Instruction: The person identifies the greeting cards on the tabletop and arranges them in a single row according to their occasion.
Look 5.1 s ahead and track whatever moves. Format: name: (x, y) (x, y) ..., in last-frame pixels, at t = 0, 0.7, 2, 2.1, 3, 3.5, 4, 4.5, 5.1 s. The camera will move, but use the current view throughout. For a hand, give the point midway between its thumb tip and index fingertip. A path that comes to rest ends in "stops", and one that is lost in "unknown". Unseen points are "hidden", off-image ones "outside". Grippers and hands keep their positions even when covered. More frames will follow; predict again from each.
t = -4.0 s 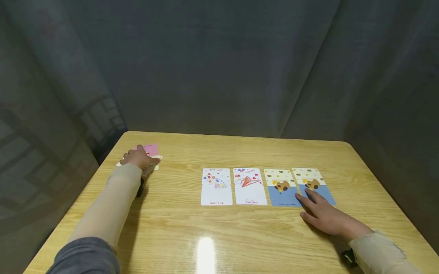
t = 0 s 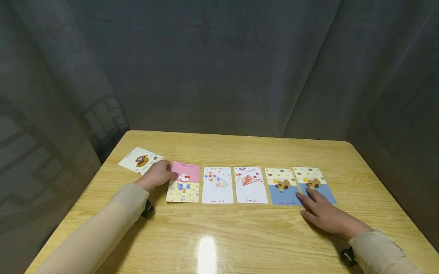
white greeting card with brown cartoon animal: (141, 161) (141, 161) (142, 161) (140, 163) (137, 172) (138, 172) (137, 163) (145, 181) (149, 185)
left hand: (175, 177) (176, 179) (139, 163) (138, 167) (134, 167) (134, 164) (129, 154) (138, 173) (140, 181)

